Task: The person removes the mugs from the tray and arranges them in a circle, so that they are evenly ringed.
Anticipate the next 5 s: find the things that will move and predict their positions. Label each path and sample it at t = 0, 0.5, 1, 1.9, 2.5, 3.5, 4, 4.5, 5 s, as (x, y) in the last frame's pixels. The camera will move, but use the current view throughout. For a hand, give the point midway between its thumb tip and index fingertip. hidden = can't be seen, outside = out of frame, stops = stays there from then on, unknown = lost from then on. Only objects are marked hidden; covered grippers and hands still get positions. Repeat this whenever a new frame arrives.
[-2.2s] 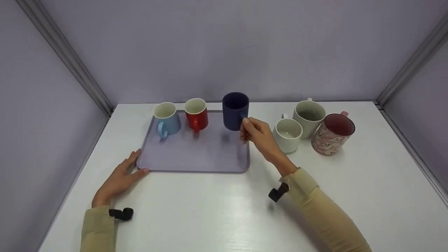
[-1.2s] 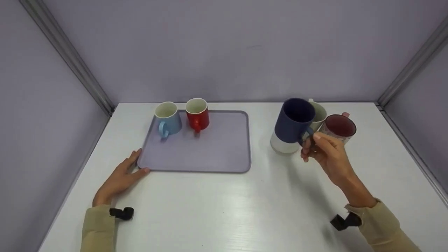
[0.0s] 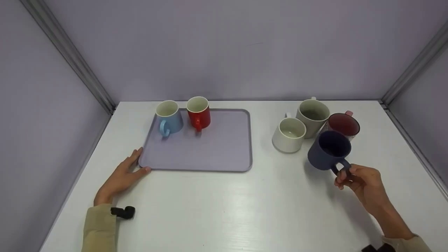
navy blue mug: (329, 150) (330, 156) (330, 158) (332, 159) (333, 158) stops
right hand: (346, 172) (346, 177) (345, 177) (346, 178) (347, 174) (364, 154) (302, 130) (238, 116) (202, 120)

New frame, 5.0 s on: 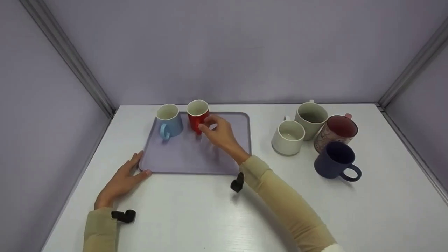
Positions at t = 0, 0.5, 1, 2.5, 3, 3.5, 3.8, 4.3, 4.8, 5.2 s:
red mug with white interior: (198, 115) (199, 115) (199, 116) (224, 120) (233, 128) (252, 139) (269, 144) (293, 154) (305, 160) (310, 166)
right hand: (202, 123) (195, 129) (197, 129) (225, 137) (238, 150) (257, 162) (272, 168) (295, 179) (305, 183) (309, 188)

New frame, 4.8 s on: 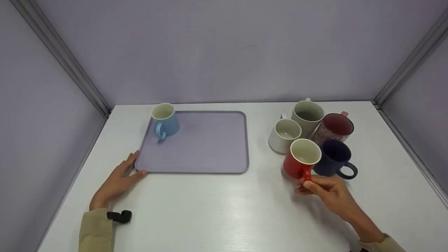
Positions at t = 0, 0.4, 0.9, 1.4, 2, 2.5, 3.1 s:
red mug with white interior: (302, 159) (307, 164) stops
right hand: (301, 182) (306, 186) (306, 188) (307, 189) (310, 189) (320, 176) (276, 151)

